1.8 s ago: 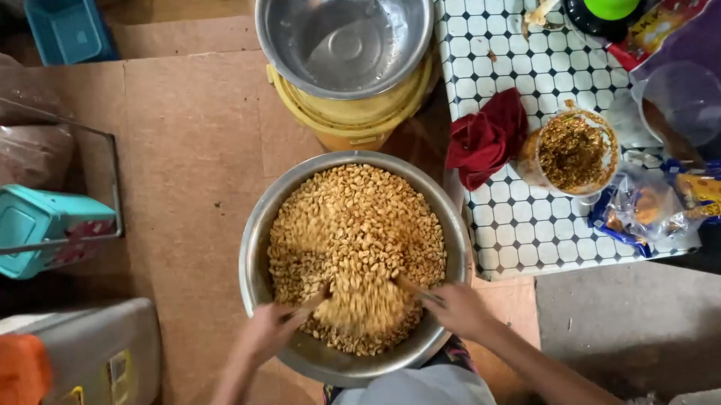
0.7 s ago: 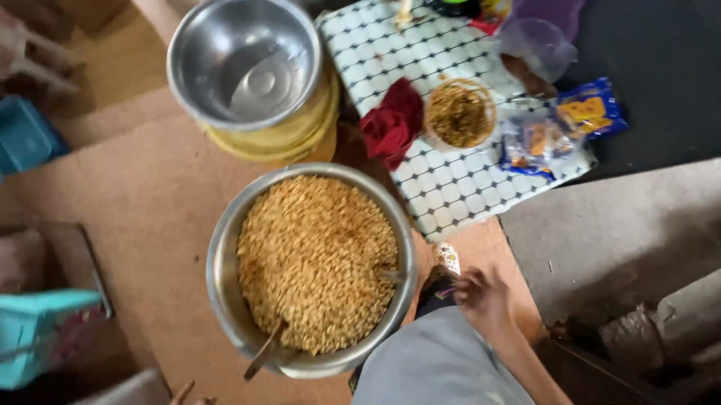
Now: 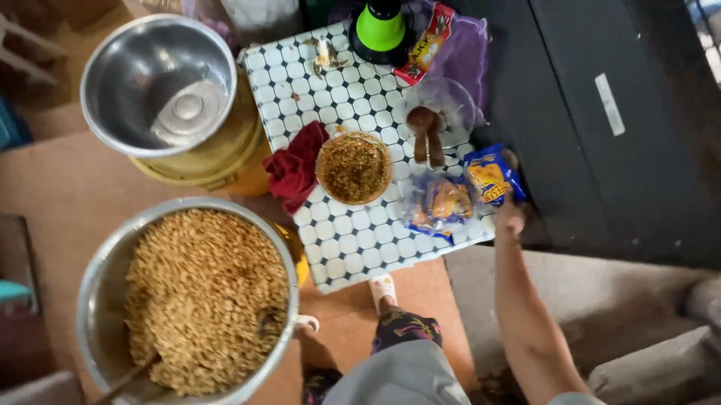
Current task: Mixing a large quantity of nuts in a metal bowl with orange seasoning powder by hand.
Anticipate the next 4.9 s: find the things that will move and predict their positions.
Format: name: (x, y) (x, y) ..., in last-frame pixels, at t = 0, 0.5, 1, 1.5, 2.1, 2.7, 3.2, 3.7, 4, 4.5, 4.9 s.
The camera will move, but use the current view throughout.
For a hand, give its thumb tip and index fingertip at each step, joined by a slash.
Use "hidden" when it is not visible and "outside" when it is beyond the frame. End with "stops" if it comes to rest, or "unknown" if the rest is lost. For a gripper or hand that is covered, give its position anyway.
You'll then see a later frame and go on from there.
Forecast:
blue cheese powder packet: (492, 178) (351, 261) (113, 359) (111, 320) (120, 317) (117, 316) (123, 304) (124, 308) (78, 338) (89, 330) (90, 327)
left hand: (281, 380)/(301, 348) (337, 287)/(339, 262) (126, 354)/(111, 365) (123, 324)/(114, 333) (110, 333)/(111, 328) (110, 309)/(114, 311) (100, 303)/(98, 295) (131, 338)/(108, 315) (73, 352)/(57, 348) (115, 332)/(81, 318) (125, 315)/(113, 309)
right hand: (497, 201)/(511, 188) (397, 265)/(401, 256) (360, 306)/(362, 285) (456, 323)/(473, 319) (439, 330)/(452, 326) (449, 349)/(460, 342) (443, 363)/(450, 353) (187, 283)/(166, 275) (165, 283)/(156, 283) (170, 286)/(162, 287) (124, 323)/(112, 295)

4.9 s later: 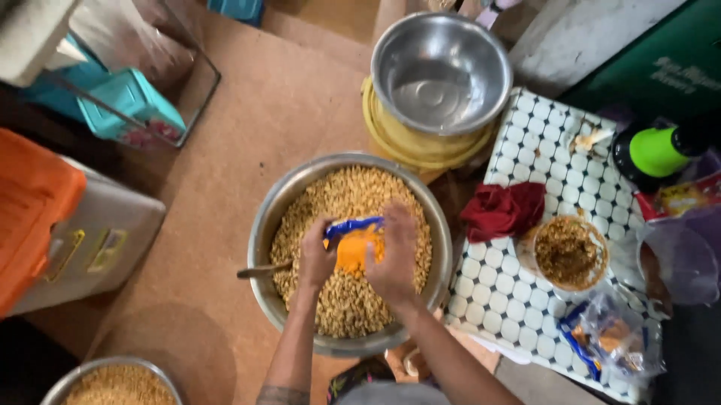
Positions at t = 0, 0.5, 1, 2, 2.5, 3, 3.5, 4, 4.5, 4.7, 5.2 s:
blue cheese powder packet: (354, 230) (355, 236) (435, 258) (665, 334) (696, 336) (696, 336) (696, 336) (696, 336) (640, 334) (655, 376) (661, 353)
blue cheese powder packet: (580, 337) (580, 337) (580, 337) (580, 337) (580, 337) (580, 337) (586, 313) (582, 322) (507, 326) (513, 330) (620, 340)
blue cheese powder packet: (616, 336) (616, 336) (616, 336) (601, 329) (610, 334) (615, 340) (575, 324) (545, 318) (569, 292) stops
clear plastic bag: (623, 334) (623, 334) (623, 334) (596, 324) (610, 334) (627, 343) (598, 331) (578, 343) (536, 363) (556, 364) (652, 359)
left hand: (340, 227)/(339, 216) (344, 235)/(347, 224) (377, 283)/(381, 273) (576, 332)/(575, 322) (577, 316)/(573, 309) (610, 340)/(598, 330) (610, 325)/(611, 320) (587, 307)/(582, 297) (503, 323)/(501, 308) (510, 325)/(503, 317) (607, 328)/(606, 319)
right hand: (356, 240)/(366, 212) (362, 255)/(376, 216) (452, 292)/(465, 262) (606, 366)/(597, 351) (617, 365)/(610, 363) (633, 364)/(617, 363) (568, 358)/(567, 353) (609, 372)/(607, 376) (602, 340)/(614, 347) (600, 382)/(592, 377) (625, 341)/(611, 336)

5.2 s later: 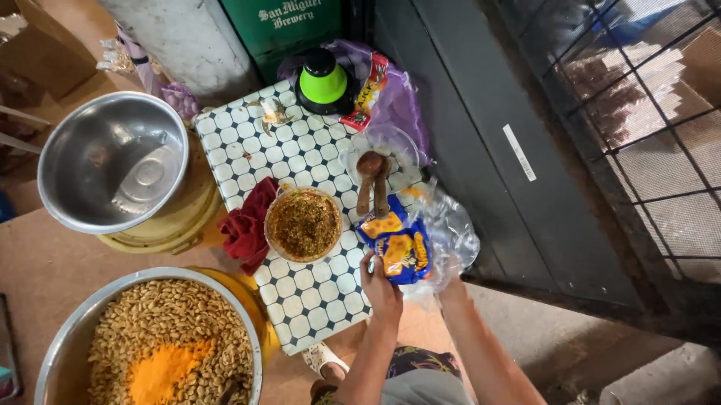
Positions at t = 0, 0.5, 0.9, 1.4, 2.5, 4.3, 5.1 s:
blue cheese powder packet: (430, 239) (426, 216) (431, 221) (419, 204) stops
blue cheese powder packet: (402, 254) (378, 300) (386, 308) (405, 277) outside hidden hidden
clear plastic bag: (446, 239) (409, 288) (416, 303) (438, 255) (435, 261) stops
left hand: (377, 260)/(374, 253) (358, 299)/(355, 296) (366, 311)/(365, 305) (389, 286)/(384, 279) (292, 358)/(292, 349) outside outside
right hand: (426, 239)/(423, 239) (418, 244)/(426, 242) (435, 255)/(440, 257) (464, 282)/(465, 267) (353, 310)/(347, 295) outside outside

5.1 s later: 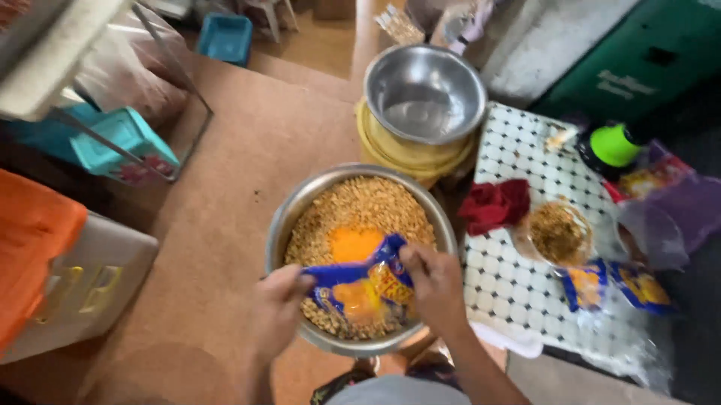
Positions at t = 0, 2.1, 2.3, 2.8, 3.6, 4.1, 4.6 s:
blue cheese powder packet: (360, 286) (331, 277) (357, 252) (381, 261) (386, 283) (377, 282) (378, 271)
torn blue packet strip: hidden hidden hidden hidden (332, 239) (344, 275) (341, 246)
left hand: (309, 277)/(297, 300) (408, 284)/(400, 294) (410, 258)/(403, 266) (381, 228)/(378, 230) (343, 211)/(337, 218) (354, 250)/(359, 245) (346, 225)/(339, 227)
right hand: (403, 249)/(418, 278) (411, 299)/(408, 307) (398, 280)/(397, 287) (390, 261)/(385, 262) (402, 284)/(396, 297) (404, 279)/(396, 292) (421, 266)/(404, 272)

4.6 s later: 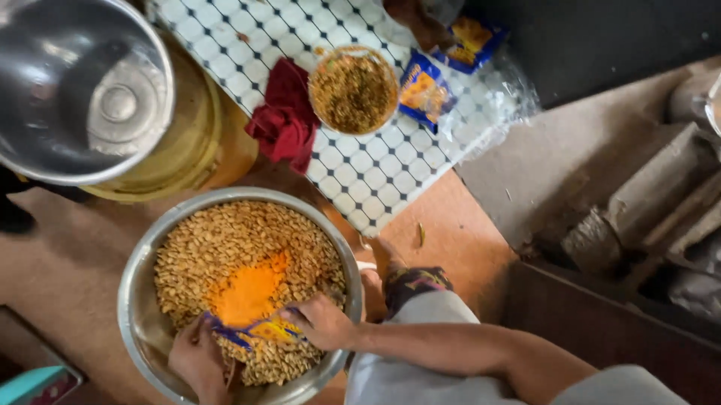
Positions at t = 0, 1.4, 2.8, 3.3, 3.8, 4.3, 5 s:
blue cheese powder packet: (268, 328) (254, 321) (253, 352) (255, 343) (257, 347) (253, 353) (271, 379)
torn blue packet strip: (225, 333) (260, 363) hidden hidden hidden hidden hidden
left hand: (203, 319)/(202, 322) (257, 334)/(255, 336) (232, 358)/(245, 359) (235, 347)/(245, 348) (235, 352)/(248, 358) (236, 354)/(248, 357) (253, 399)/(258, 380)
right hand: (281, 311)/(279, 324) (264, 298)/(283, 315) (241, 342)/(264, 342) (244, 340)/(265, 338) (237, 349)/(266, 343) (236, 363)/(264, 357) (276, 383)/(285, 363)

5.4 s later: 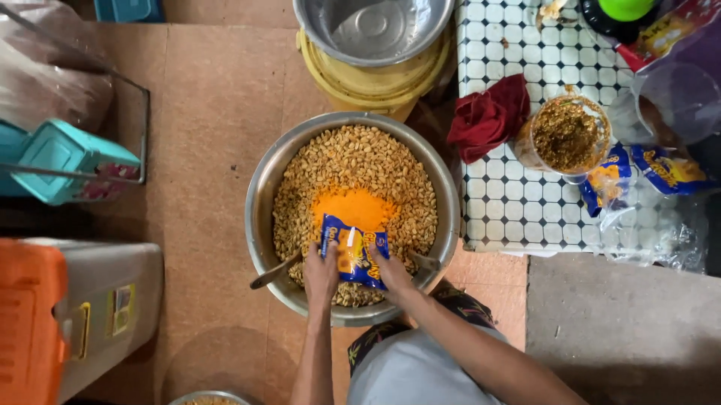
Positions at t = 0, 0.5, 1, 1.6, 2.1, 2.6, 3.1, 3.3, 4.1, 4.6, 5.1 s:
long wooden spoon: (276, 272) (276, 272) (276, 272) (276, 272) (276, 272) (276, 272) (276, 272) (276, 272) (276, 272) (296, 260) (306, 228)
long wooden spoon: (425, 262) (425, 262) (425, 262) (425, 262) (425, 262) (425, 262) (425, 262) (425, 262) (425, 262) (421, 253) (397, 228)
blue cheese powder packet: (354, 253) (349, 245) (352, 233) (347, 259) (496, 232) outside outside outside outside hidden hidden
clear plastic bag: (653, 228) (653, 228) (653, 228) (653, 228) (653, 228) (635, 233) (603, 196) (612, 196) (649, 208) stops
left hand: (342, 242)/(335, 248) (330, 234)/(321, 237) (338, 227)/(331, 229) (322, 255)/(323, 241) (435, 221)/(432, 227) (651, 240)/(647, 229) (666, 204)/(668, 193) (658, 204)/(666, 198) (405, 285)/(407, 281) (285, 276)/(286, 283) (292, 242)/(286, 248)
right hand: (360, 240)/(361, 257) (353, 230)/(357, 250) (369, 226)/(371, 246) (373, 249)/(372, 234) (493, 236)/(475, 228) outside (708, 222)/(709, 222) (715, 231)/outside (570, 269)/(557, 264) (428, 276)/(431, 275) (401, 243)/(409, 245)

